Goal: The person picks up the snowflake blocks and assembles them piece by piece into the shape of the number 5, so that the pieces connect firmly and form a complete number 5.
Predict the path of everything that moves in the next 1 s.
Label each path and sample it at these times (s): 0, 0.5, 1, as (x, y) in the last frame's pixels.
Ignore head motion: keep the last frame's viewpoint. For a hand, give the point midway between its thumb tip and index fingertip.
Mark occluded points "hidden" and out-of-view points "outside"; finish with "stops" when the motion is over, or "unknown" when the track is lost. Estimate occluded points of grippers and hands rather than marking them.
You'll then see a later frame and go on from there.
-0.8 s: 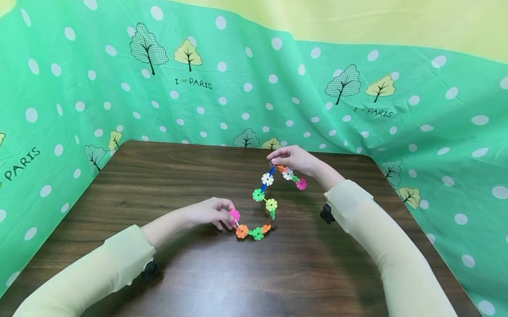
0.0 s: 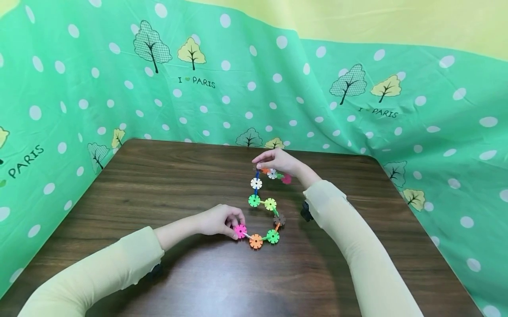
right hand: (262, 165) (258, 170) (254, 176)

